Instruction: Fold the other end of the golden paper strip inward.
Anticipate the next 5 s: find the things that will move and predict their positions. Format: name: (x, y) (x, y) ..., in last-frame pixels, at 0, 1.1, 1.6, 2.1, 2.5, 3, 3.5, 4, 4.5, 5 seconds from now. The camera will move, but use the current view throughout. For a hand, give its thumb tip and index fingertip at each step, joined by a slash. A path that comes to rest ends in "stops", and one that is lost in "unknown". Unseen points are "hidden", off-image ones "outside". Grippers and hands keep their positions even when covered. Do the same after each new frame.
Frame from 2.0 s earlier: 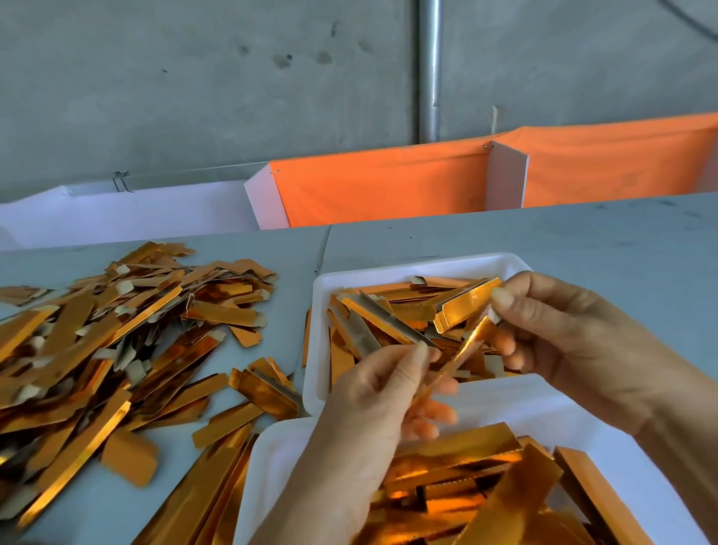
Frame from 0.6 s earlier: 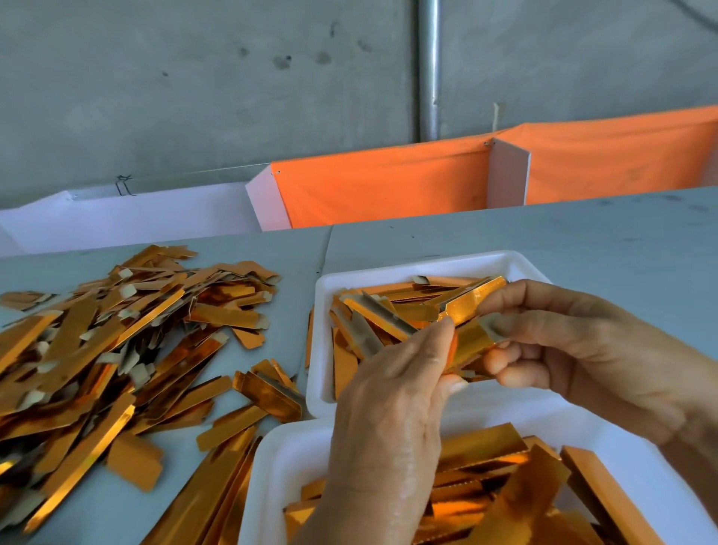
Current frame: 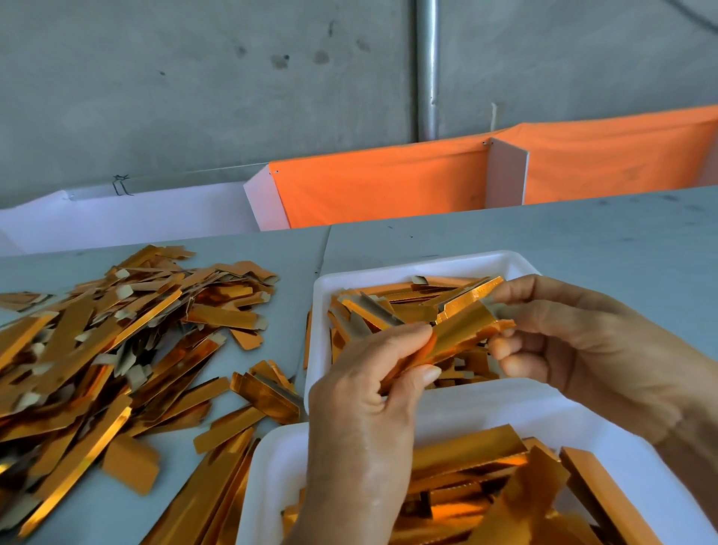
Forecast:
golden paper strip: (449, 339) (452, 343) (451, 353) (459, 365) (445, 358) (446, 364) (444, 355) (449, 359) (450, 359) (467, 356)
left hand: (439, 370)/(440, 323) (455, 372)/(456, 328) (455, 383)/(463, 342) (464, 391)/(469, 349) (457, 382)/(462, 339) (449, 385)/(464, 343) (446, 383)/(459, 339) (448, 385)/(462, 335) (448, 385)/(465, 341) (433, 376)/(472, 325)
right hand: (506, 318)/(481, 310) (499, 320)/(479, 314) (519, 326)/(485, 327) (494, 332)/(499, 333) (528, 355)/(488, 338) (497, 365)/(506, 351) (537, 336)/(483, 320) (496, 356)/(495, 331) (503, 349)/(494, 336) (483, 358)/(484, 341)

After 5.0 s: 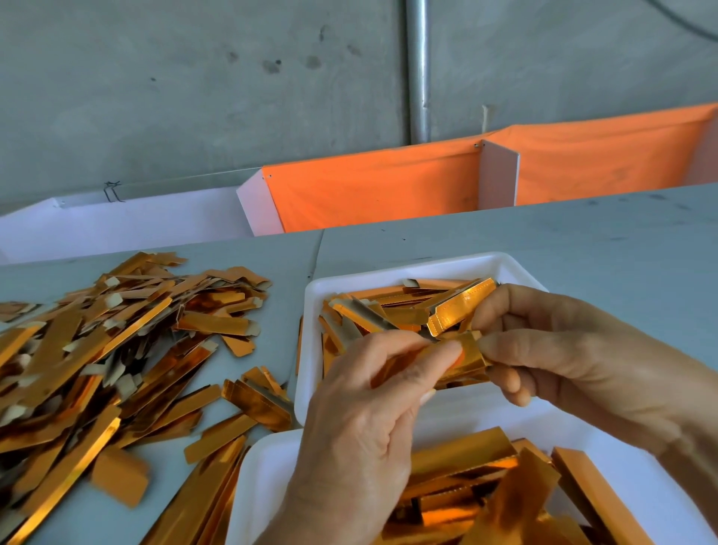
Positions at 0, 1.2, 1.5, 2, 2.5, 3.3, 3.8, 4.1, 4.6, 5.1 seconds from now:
golden paper strip: (454, 360) (403, 327) (410, 339) (426, 338) (432, 341) (444, 367) (442, 384) (437, 374) (430, 373) (436, 382)
left hand: (421, 381)/(458, 329) (426, 354)/(375, 267) (415, 358)/(440, 310) (420, 363)/(420, 292) (438, 381)/(421, 297) (446, 368)/(458, 305) (436, 387)/(451, 350) (482, 390)/(461, 323) (467, 393)/(465, 337) (478, 408)/(475, 344)
right hand: (469, 362)/(471, 344) (446, 430)/(450, 383) (422, 370)/(437, 359) (442, 340)/(446, 304) (434, 347)/(443, 339) (457, 366)/(442, 361) (434, 367)/(433, 370) (439, 355)/(439, 357) (453, 351)/(444, 343) (461, 364)/(466, 365)

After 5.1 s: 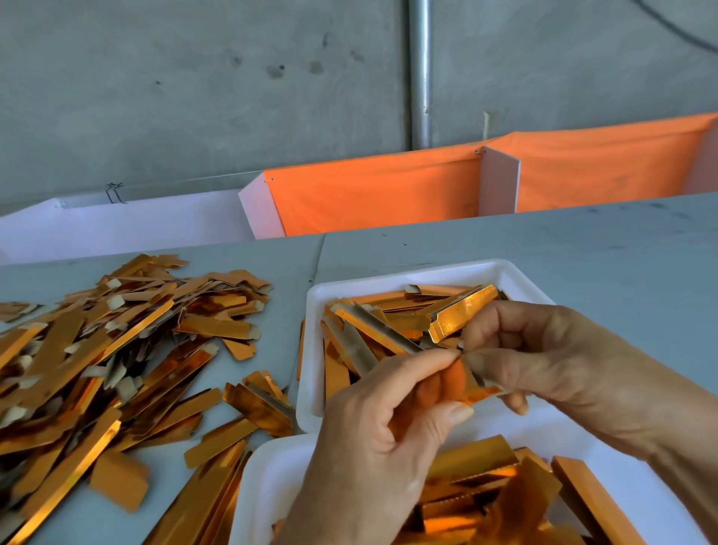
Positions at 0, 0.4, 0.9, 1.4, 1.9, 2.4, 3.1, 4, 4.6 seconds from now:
golden paper strip: (440, 390) (431, 374) (428, 386) (432, 392) (434, 390) (452, 389) (463, 394) (479, 396) (482, 397)
left hand: (482, 417)/(478, 353) (452, 392)/(461, 331) (466, 406)/(449, 366) (477, 410)/(459, 375) (474, 410)/(457, 368) (469, 404)/(466, 376) (472, 409)/(464, 386) (485, 410)/(488, 395) (490, 404)/(483, 394)
right hand: (465, 372)/(470, 373) (482, 369)/(459, 366) (485, 363)/(460, 361) (479, 383)/(458, 362) (477, 376)/(466, 364) (479, 392)/(477, 379) (479, 399)/(481, 384) (499, 382)/(458, 375) (508, 388)/(489, 383)

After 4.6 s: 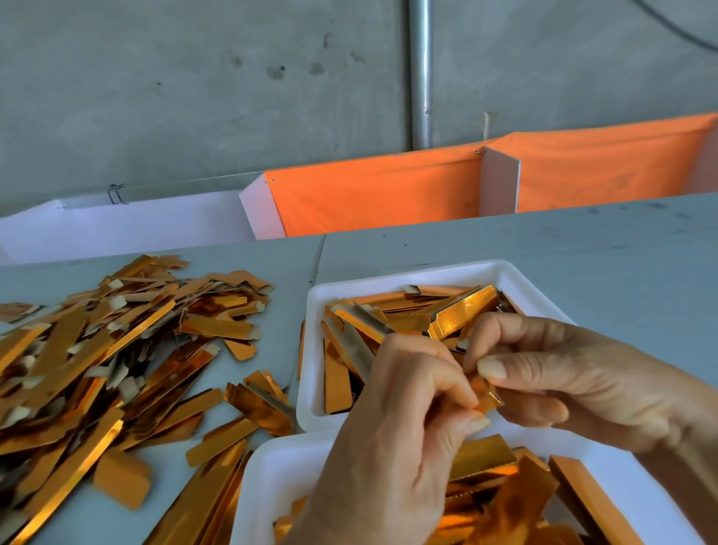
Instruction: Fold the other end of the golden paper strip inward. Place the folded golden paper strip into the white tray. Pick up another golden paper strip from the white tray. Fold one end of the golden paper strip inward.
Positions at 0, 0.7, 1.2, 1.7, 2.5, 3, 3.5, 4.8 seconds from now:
golden paper strip: (478, 396) (455, 442) (495, 498) stops
golden paper strip: hidden hidden hidden (478, 287) (445, 338) (456, 356) (457, 378) (439, 385)
left hand: (486, 403)/(480, 392) (431, 359)/(443, 352) (424, 371)/(450, 358) (421, 361)/(430, 329) (428, 369)/(433, 300) (446, 384)/(454, 303) (456, 390)/(459, 330) (463, 405)/(475, 348)
right hand: (504, 387)/(486, 382) (446, 423)/(443, 416) (517, 345)/(522, 355) (497, 320)/(499, 314) (470, 327)/(464, 287) (459, 349)/(467, 347) (473, 360)/(465, 354) (494, 354)/(475, 359)

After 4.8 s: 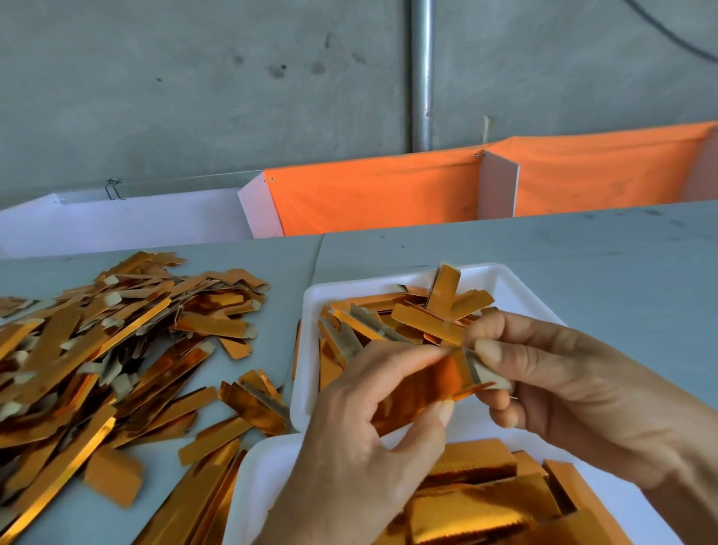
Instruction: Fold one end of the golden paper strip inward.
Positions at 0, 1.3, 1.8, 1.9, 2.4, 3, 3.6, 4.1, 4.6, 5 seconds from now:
golden paper strip: (432, 388) (427, 391) (433, 397) (432, 397) (445, 392) (454, 390) (464, 403) (411, 356) (453, 381) (430, 376)
left hand: (455, 409)/(468, 351) (455, 413)/(464, 354) (459, 420)/(473, 360) (458, 419)/(473, 360) (454, 413)/(465, 355) (461, 407)/(469, 346) (445, 399)/(478, 349) (438, 379)/(419, 338) (464, 396)/(469, 335) (461, 401)/(453, 353)
right hand: (486, 358)/(468, 362) (498, 368)/(449, 360) (474, 385)/(461, 376) (473, 384)/(459, 375) (467, 386)/(457, 371) (483, 379)/(459, 366) (483, 373)/(425, 394) (397, 457)/(423, 409) (477, 347)/(461, 356) (465, 358)/(453, 329)

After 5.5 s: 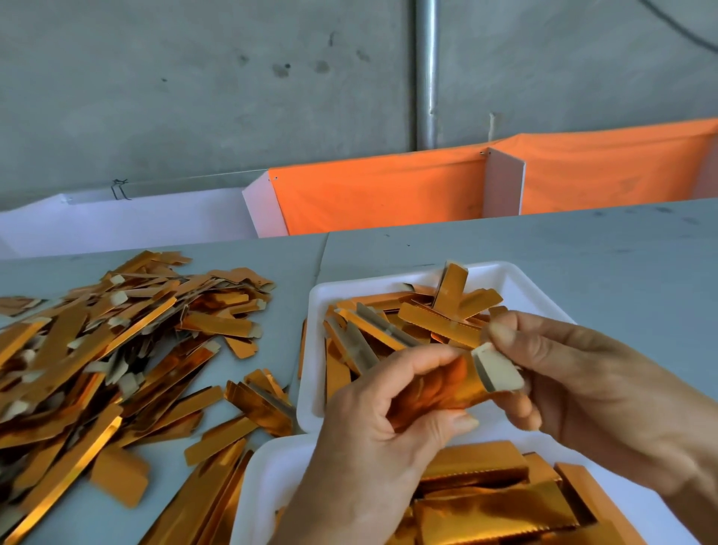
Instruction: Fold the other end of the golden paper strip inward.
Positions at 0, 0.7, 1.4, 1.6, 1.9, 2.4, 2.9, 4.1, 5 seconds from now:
golden paper strip: (449, 387) (460, 410) (439, 386) (432, 383) (423, 384) (427, 383) (438, 385) (450, 388) (455, 392)
left hand: (482, 425)/(480, 354) (492, 443)/(503, 380) (475, 424)/(476, 360) (466, 414)/(462, 353) (464, 415)/(458, 347) (469, 416)/(463, 346) (473, 422)/(475, 348) (482, 416)/(474, 366) (490, 417)/(485, 370)
right hand: (506, 337)/(496, 368) (527, 420)/(501, 396) (475, 369)/(474, 371) (483, 383)/(477, 385) (459, 372)/(476, 377) (463, 368)/(462, 387) (495, 370)/(461, 359) (487, 382)/(479, 369) (496, 387)/(478, 367)

